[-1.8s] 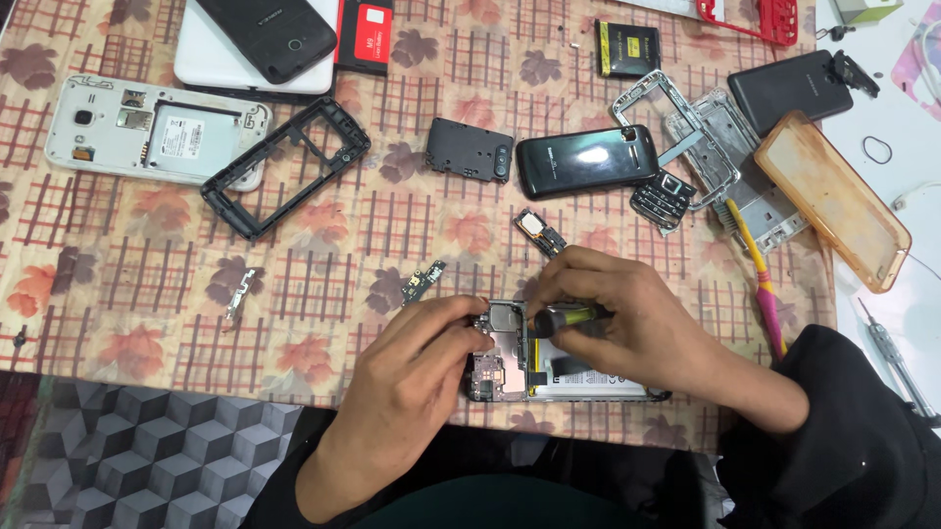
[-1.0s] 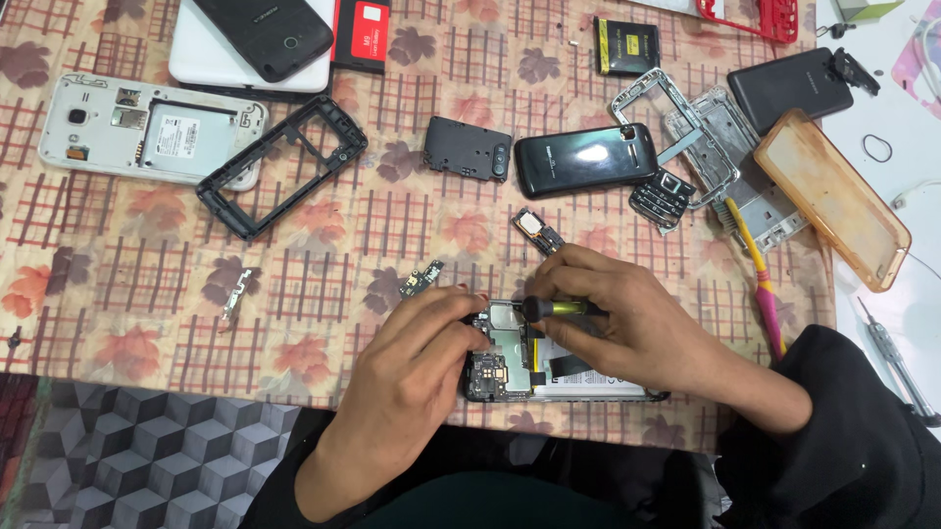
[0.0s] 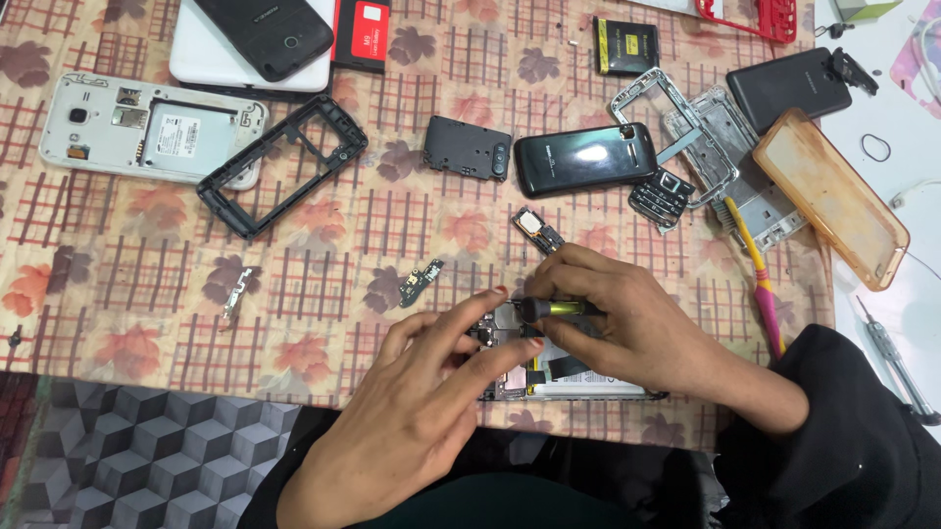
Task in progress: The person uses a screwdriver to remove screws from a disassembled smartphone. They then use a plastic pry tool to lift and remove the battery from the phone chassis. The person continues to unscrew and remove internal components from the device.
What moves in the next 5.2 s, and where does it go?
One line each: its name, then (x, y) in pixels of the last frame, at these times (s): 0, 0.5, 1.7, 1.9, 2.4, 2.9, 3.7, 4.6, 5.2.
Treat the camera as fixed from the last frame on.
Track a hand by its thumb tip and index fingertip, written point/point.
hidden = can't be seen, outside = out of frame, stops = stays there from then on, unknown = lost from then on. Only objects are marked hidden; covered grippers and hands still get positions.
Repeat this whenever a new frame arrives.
green and black screwdriver: (559, 309) (548, 345) (540, 341) (538, 342) (571, 317) (560, 334) (565, 382) (560, 421) (684, 377)
left hand: (474, 399)/(527, 342) (473, 394)/(526, 324) (490, 410)/(510, 338) (494, 410)/(495, 315) (499, 402)/(493, 298) (499, 395)/(492, 306) (497, 400)/(489, 339) (498, 400)/(488, 340) (495, 398)/(483, 362)
right hand: (549, 331)/(536, 303) (521, 408)/(502, 301) (515, 404)/(502, 306) (521, 403)/(510, 314) (560, 336)/(534, 308) (558, 353)/(539, 326) (569, 350)/(529, 328) (565, 370)/(556, 344) (644, 287)/(620, 284)

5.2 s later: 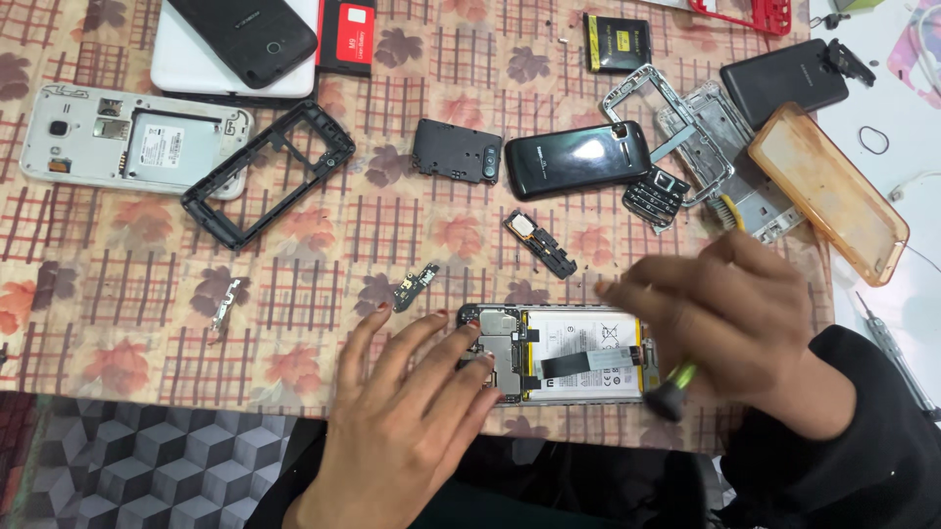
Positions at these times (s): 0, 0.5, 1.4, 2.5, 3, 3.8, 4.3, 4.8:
green and black screwdriver: (681, 379) (677, 346) (673, 304) (733, 295) (661, 292) (656, 319) (746, 290) (694, 299)
narrow black speaker module: (541, 244) (541, 244) (541, 244) (655, 338) (619, 339) (586, 352) (676, 339) (658, 357)
left hand: (491, 401)/(478, 364) (385, 334)/(371, 306) (475, 381)/(466, 343) (532, 423)/(514, 390) (525, 421)/(510, 388) (540, 436)/(521, 388) (499, 410)/(495, 361) (527, 430)/(534, 377)
right hand: (639, 287)/(614, 284) (795, 281)/(765, 257) (664, 303)/(645, 267) (662, 313)/(653, 292) (616, 312)/(607, 298) (597, 324)/(600, 310) (707, 305)/(669, 295) (652, 341)/(657, 323)

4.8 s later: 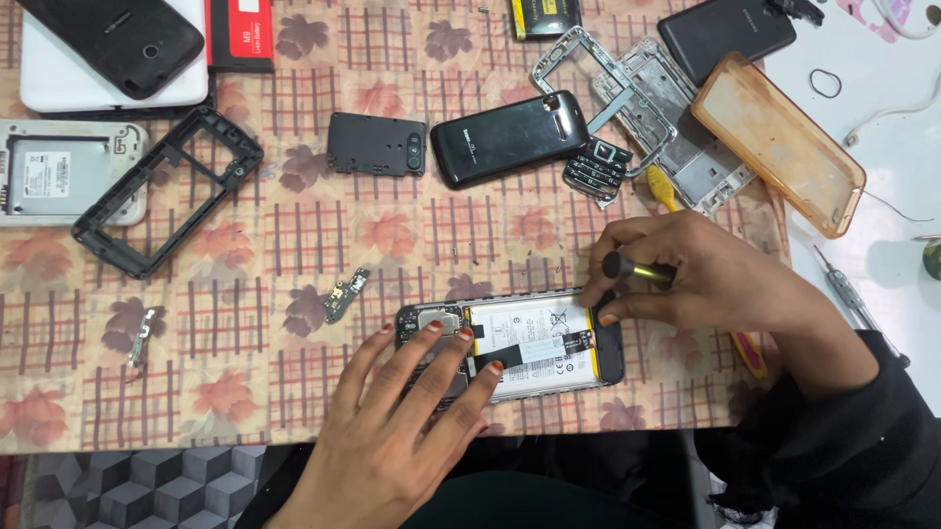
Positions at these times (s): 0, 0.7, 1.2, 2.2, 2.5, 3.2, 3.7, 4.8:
green and black screwdriver: (647, 273) (641, 291) (604, 280) (617, 302) (682, 204) (632, 252) (645, 254) (636, 271)
opened smartphone with white battery: (510, 347) (512, 353) (496, 355) (456, 365) stops
narrow black speaker module: (609, 344) (608, 340) (600, 334) (575, 350) stops
left hand: (483, 430)/(484, 375) (574, 469)/(594, 416) (586, 448)/(583, 375) (566, 462)/(553, 366) (563, 448)/(557, 369) (560, 447)/(553, 377) stops
right hand: (606, 322)/(609, 304) (617, 341)/(602, 280) (602, 337)/(596, 279) (646, 326)/(579, 302) (634, 225)/(703, 153) (604, 270)/(677, 225) (617, 277)/(700, 221) (612, 296)/(688, 237)

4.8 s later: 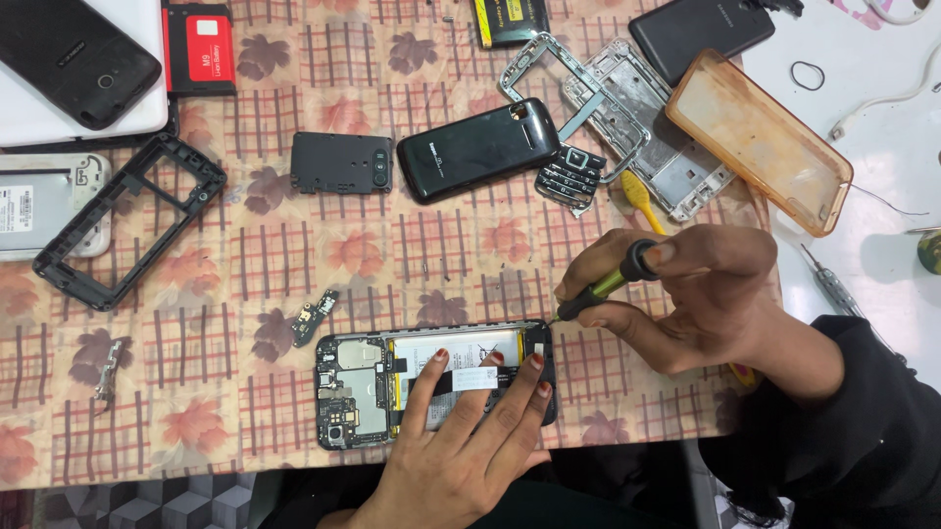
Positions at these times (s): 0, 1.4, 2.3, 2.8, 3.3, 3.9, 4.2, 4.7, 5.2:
green and black screwdriver: (606, 285) (600, 313) (600, 275) (614, 307) (610, 314) (606, 322) (610, 342) (613, 344) (595, 341)
left hand: (546, 459)/(534, 396) (548, 457)/(537, 397) (546, 469)/(536, 408) (551, 464)/(536, 393) (550, 475)/(539, 395) (550, 477)/(540, 396) (554, 479)/(542, 397) (553, 477)/(537, 410) (554, 477)/(530, 416)
right hand: (585, 310)/(654, 250) (574, 347)/(600, 276) (565, 315)/(575, 264) (598, 351)/(665, 265) (597, 351)/(665, 273) (596, 360)/(643, 287) (595, 371)/(646, 307) (598, 378)/(602, 338) (591, 382)/(633, 303)

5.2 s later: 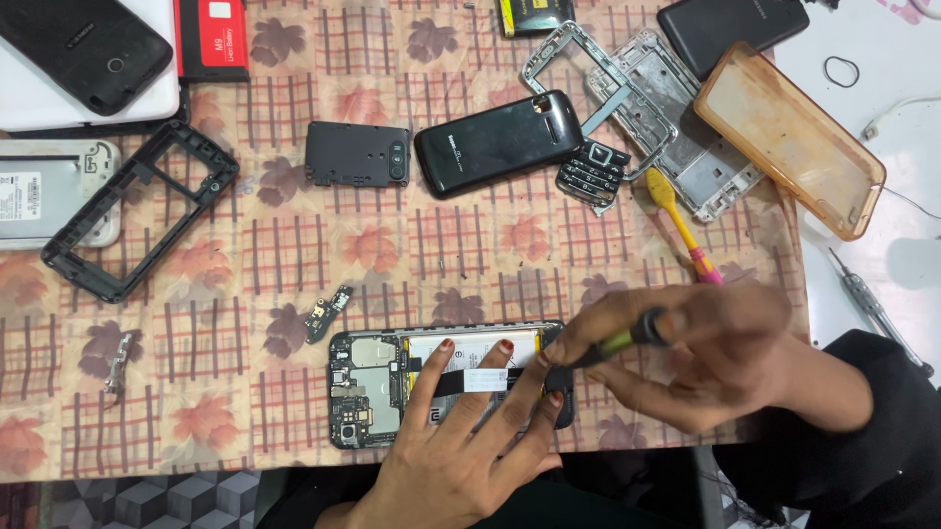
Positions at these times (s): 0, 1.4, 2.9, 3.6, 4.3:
green and black screwdriver: (612, 344) (605, 290) (614, 360) (619, 369) (609, 339)
left hand: (559, 473)/(537, 412) (554, 478)/(542, 412) (550, 471)/(534, 422) (550, 470)/(538, 413) (547, 456)/(540, 398)
right hand: (603, 384)/(656, 309) (604, 329)/(649, 249) (590, 397)/(599, 340) (595, 405)/(573, 362) (598, 376)/(636, 305)

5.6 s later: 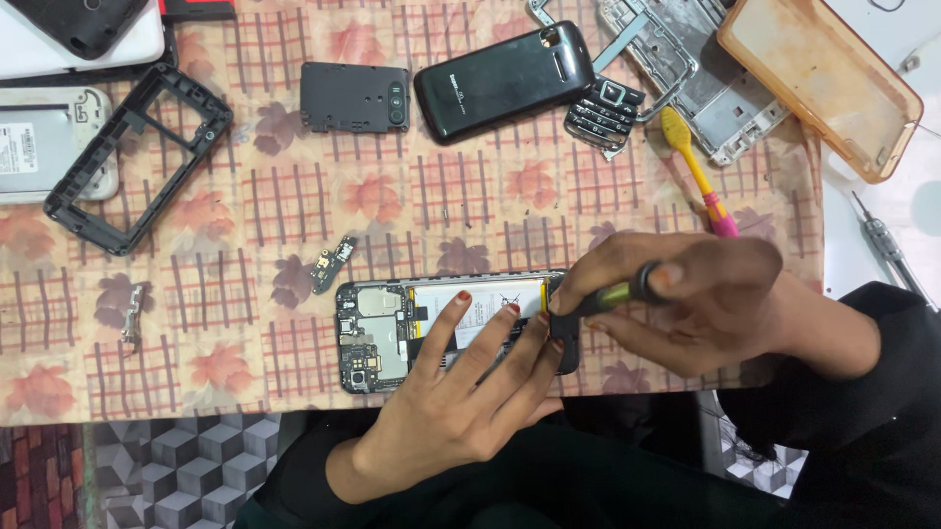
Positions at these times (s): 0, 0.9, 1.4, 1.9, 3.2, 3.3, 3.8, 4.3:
green and black screwdriver: (610, 295) (670, 219) (645, 324) (643, 325) (611, 397) (624, 391) (598, 436) (610, 375)
opened smartphone with white battery: (457, 331) (457, 333) (457, 330) (443, 321) stops
left hand: (557, 404)/(544, 352) (558, 408)/(545, 355) (532, 379)/(541, 355) (520, 373)/(530, 342) stops
right hand: (611, 321)/(640, 262) (628, 248)/(734, 190) (638, 365)/(677, 279) (634, 354)/(678, 292) (640, 430)/(564, 383) (631, 427)/(567, 368) (638, 468)/(643, 458) (595, 410)/(615, 387)

